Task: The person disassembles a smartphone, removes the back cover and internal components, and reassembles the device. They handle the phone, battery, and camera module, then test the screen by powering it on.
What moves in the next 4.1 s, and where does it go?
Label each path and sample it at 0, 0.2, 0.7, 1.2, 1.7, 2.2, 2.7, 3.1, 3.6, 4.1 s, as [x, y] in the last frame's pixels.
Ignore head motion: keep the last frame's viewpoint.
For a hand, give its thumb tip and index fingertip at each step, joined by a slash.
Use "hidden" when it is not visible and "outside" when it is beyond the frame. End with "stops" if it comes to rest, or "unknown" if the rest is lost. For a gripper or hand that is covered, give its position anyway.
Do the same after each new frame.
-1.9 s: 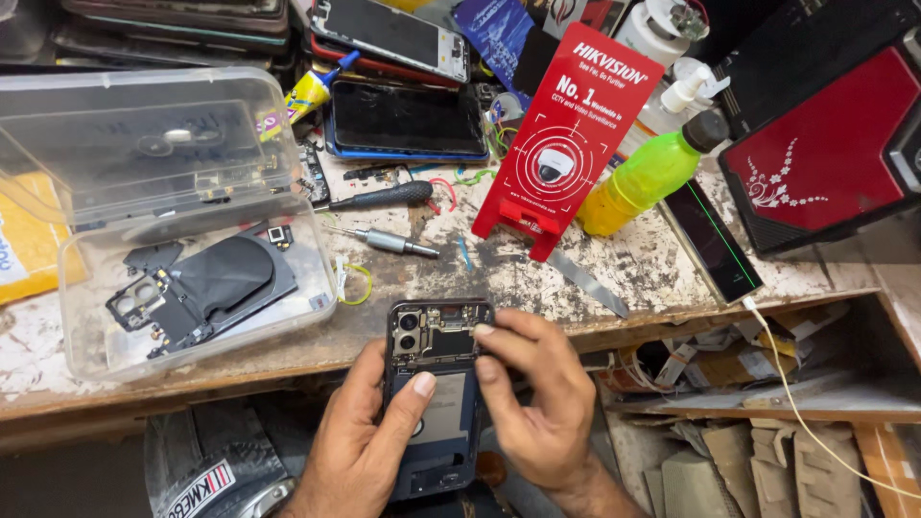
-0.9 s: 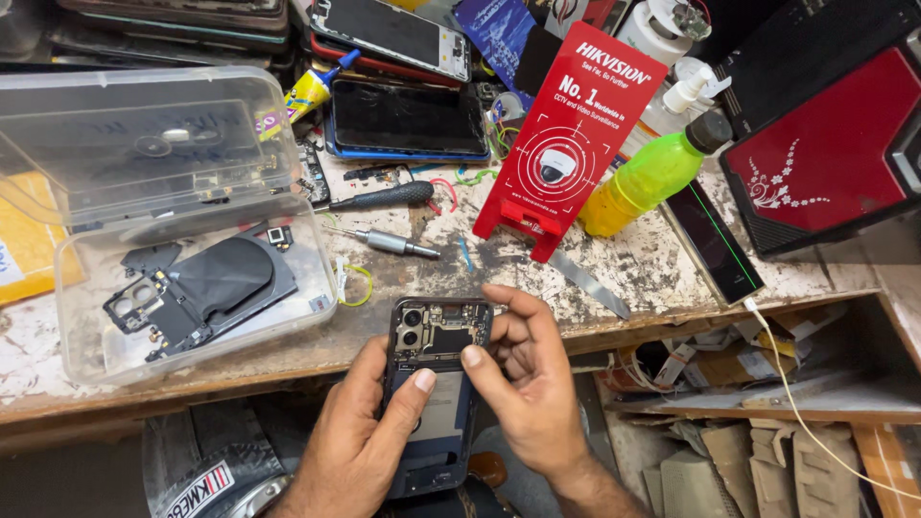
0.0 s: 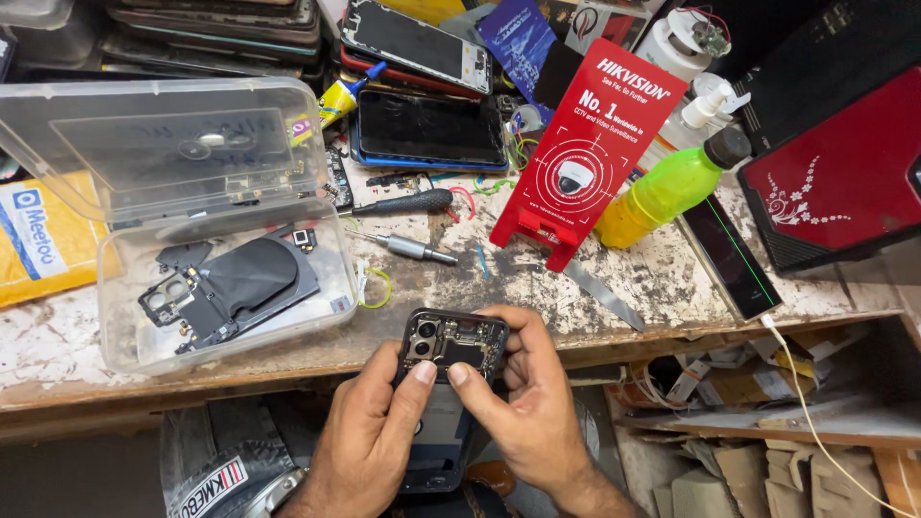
black smartphone with back cover removed: [445, 399] [444, 402] [440, 407] [438, 413] [424, 407] [441, 379] [410, 363] [434, 374] [437, 361] [448, 364]
left hand: [423, 373]/[421, 389] [426, 380]/[439, 373] [422, 383]/[432, 380] [422, 386]/[442, 362] [402, 370]/[423, 359] [375, 354]/[463, 339] [344, 329]/[447, 323] [394, 366]/[454, 337] [387, 365]/[454, 334] [454, 375]/[448, 301]
right hand: [458, 372]/[478, 318] [457, 373]/[478, 319] [457, 379]/[474, 324] [467, 377]/[479, 312] [475, 399]/[486, 344] [478, 419]/[456, 386] [469, 381]/[481, 334] [455, 382]/[455, 316] [481, 376]/[502, 308] [481, 369]/[472, 306]

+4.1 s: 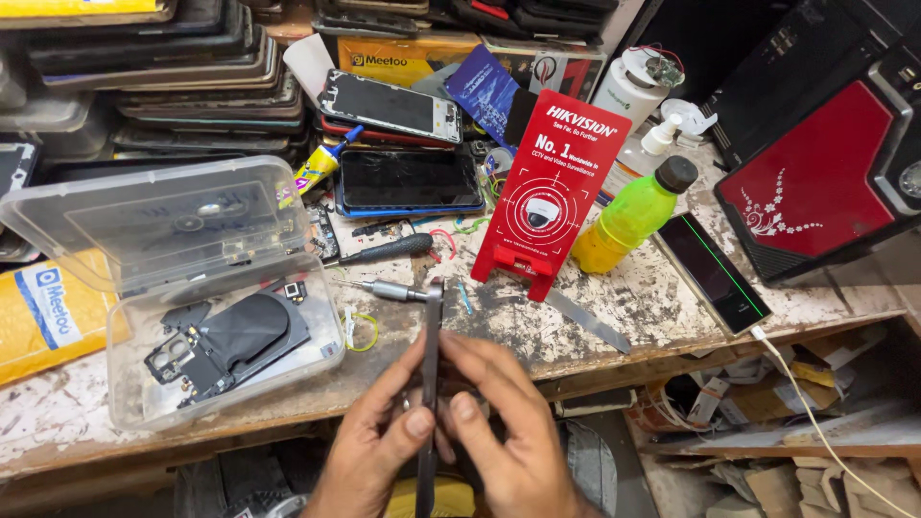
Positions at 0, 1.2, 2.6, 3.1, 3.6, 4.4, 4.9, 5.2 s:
black smartphone with back cover removed: [430, 399] [461, 341] [463, 331] stops
left hand: [436, 409]/[433, 337] [492, 398]/[424, 275] [484, 390]/[416, 275] [487, 389]/[420, 271] stops
right hand: [458, 401]/[447, 341] [506, 352]/[493, 280] [509, 349]/[499, 271] [504, 355]/[495, 275] [506, 352]/[493, 280] [505, 348]/[491, 283] unknown

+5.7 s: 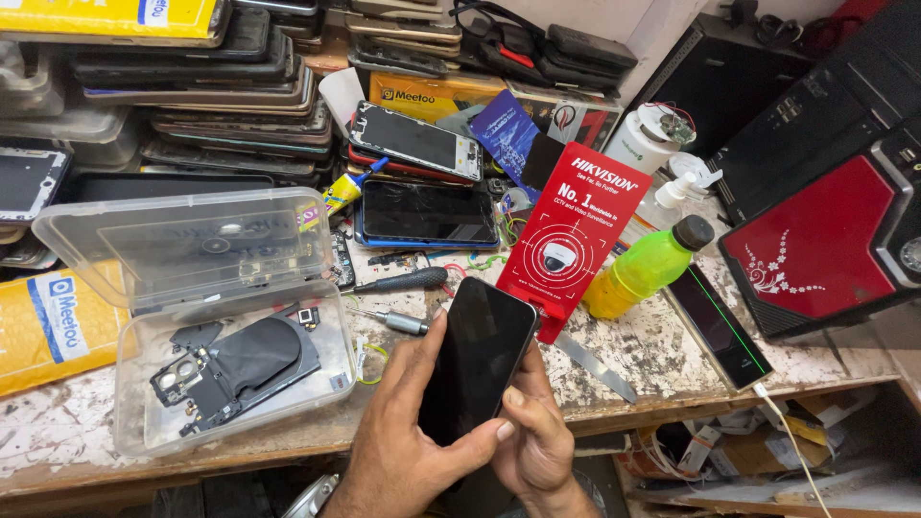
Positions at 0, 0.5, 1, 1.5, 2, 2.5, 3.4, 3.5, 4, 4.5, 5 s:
black smartphone with back cover removed: [472, 374] [470, 374] [471, 374] [470, 376] [402, 363] [403, 367] [403, 364] [404, 364] [411, 371] [414, 375] [419, 386]
left hand: [501, 434]/[442, 308] [500, 435]/[441, 309] [501, 435]/[442, 308] [501, 436]/[441, 309] [361, 369]/[438, 354] [358, 355]/[445, 375] [364, 351]/[445, 387] [366, 351]/[448, 389] [373, 359]/[452, 390] [381, 366]/[450, 406] [395, 372]/[458, 415]
right hand: [515, 393]/[501, 320] [515, 397]/[501, 323] [513, 395]/[502, 324] [513, 395]/[500, 329] [448, 385]/[449, 331] [418, 341]/[424, 325] [405, 342]/[409, 325] [410, 338]/[414, 321] [417, 341]/[425, 326] [419, 352]/[420, 332] [442, 356]/[450, 342]

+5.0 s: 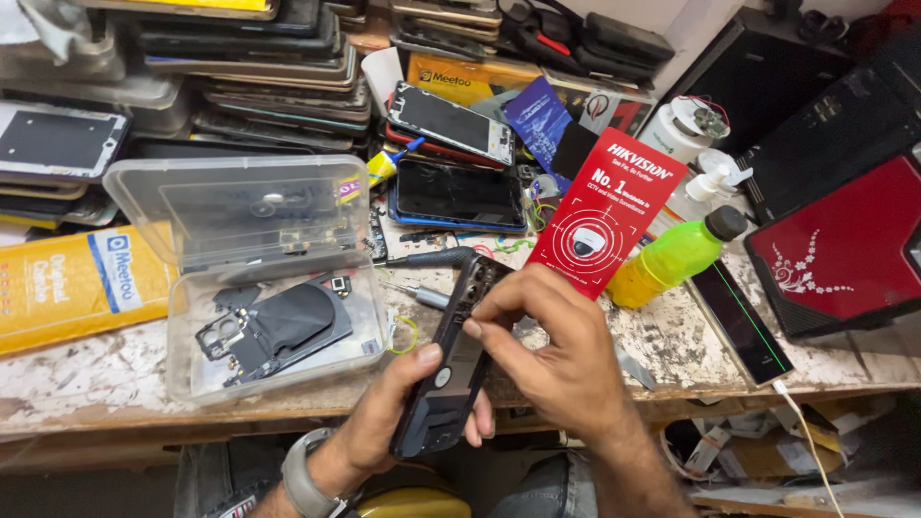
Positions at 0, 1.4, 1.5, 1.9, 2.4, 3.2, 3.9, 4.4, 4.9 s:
black smartphone with back cover removed: [452, 358] [434, 354] [433, 352] [447, 360] [458, 361] [450, 359] [442, 362] stops
left hand: [431, 343]/[488, 390] [387, 341]/[455, 357] [397, 337]/[463, 353] [413, 337]/[481, 354] [409, 319]/[493, 359] [406, 314]/[491, 345] [401, 314]/[474, 333] [400, 321]/[475, 360] [400, 314]/[481, 343]
right hand: [480, 329]/[488, 316] [496, 338]/[498, 327] [494, 340]/[496, 329] [503, 321]/[544, 272] [485, 315]/[499, 262] [499, 340]/[498, 308] [474, 357]/[479, 320] [467, 360]/[471, 326] [477, 358]/[484, 325]

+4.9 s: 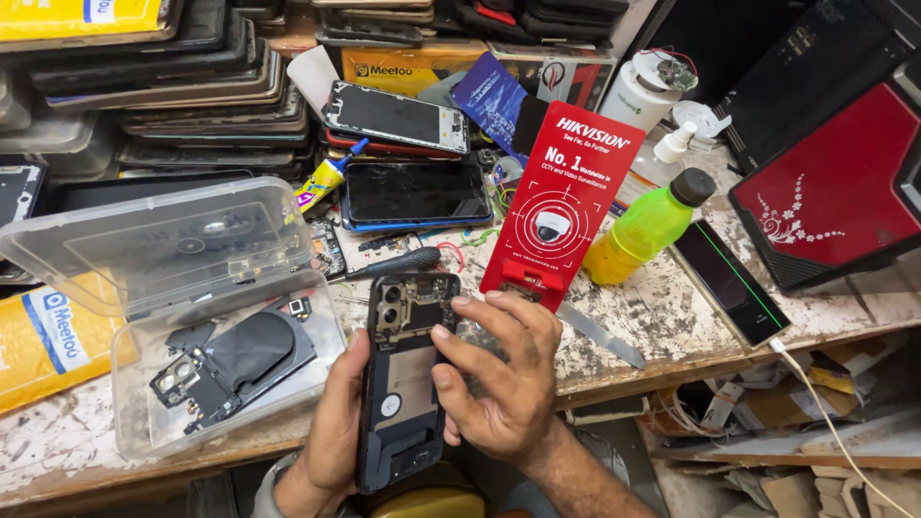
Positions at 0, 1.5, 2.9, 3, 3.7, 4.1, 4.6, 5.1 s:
black smartphone with back cover removed: [407, 380] [399, 371] [438, 358] [435, 357] [439, 356] [443, 360] [458, 359] [492, 308]
left hand: [355, 334]/[446, 352] [342, 330]/[420, 328] [401, 366]/[439, 315] [409, 374]/[446, 316] [421, 369]/[440, 313] [423, 382]/[438, 303] [436, 362]/[423, 292] [440, 406]/[414, 327]
right hand: [437, 372]/[439, 337] [416, 374]/[405, 336] [411, 446]/[448, 323] [414, 439]/[444, 327] [421, 430]/[437, 323] [423, 421]/[440, 330] [484, 369]/[458, 309] [543, 298]/[462, 274]

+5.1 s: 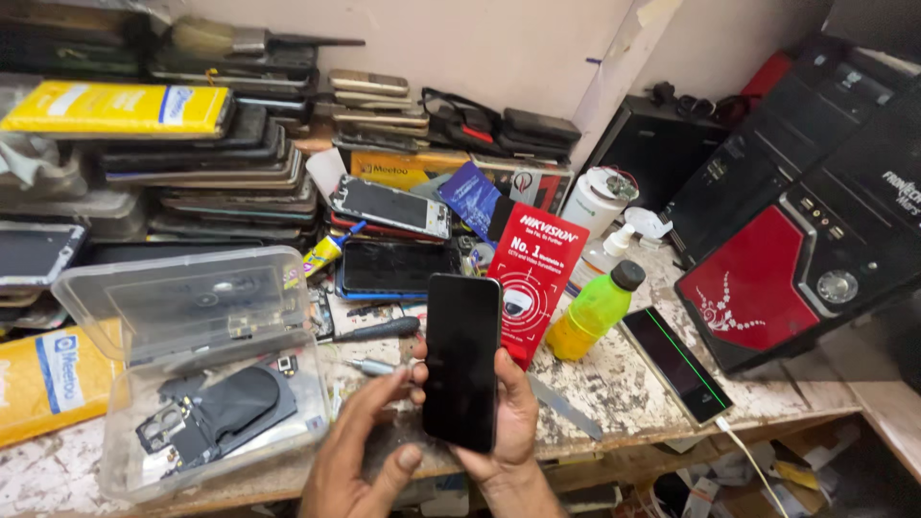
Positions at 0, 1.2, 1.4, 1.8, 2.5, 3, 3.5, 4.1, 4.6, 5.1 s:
black smartphone with back cover removed: [462, 361] [470, 366] [464, 369] [464, 365] [463, 360] [463, 364] [466, 363] [476, 464] [455, 465] [445, 481]
left hand: [411, 452]/[393, 379] [413, 423]/[419, 411] [412, 434]/[414, 429] [429, 446]/[407, 460] [427, 442]/[411, 455] [431, 448]/[415, 462] [433, 448]/[414, 457] [440, 469]/[432, 460] [462, 388]/[456, 375] [433, 410]/[415, 417]
right hand: [505, 353]/[437, 332] [516, 359]/[451, 331] [509, 360]/[443, 335] [507, 358]/[447, 326] [509, 353]/[445, 326] [508, 357]/[446, 327] [511, 352]/[447, 325] [513, 458]/[448, 423] [503, 461]/[442, 417] [488, 498]/[433, 431]

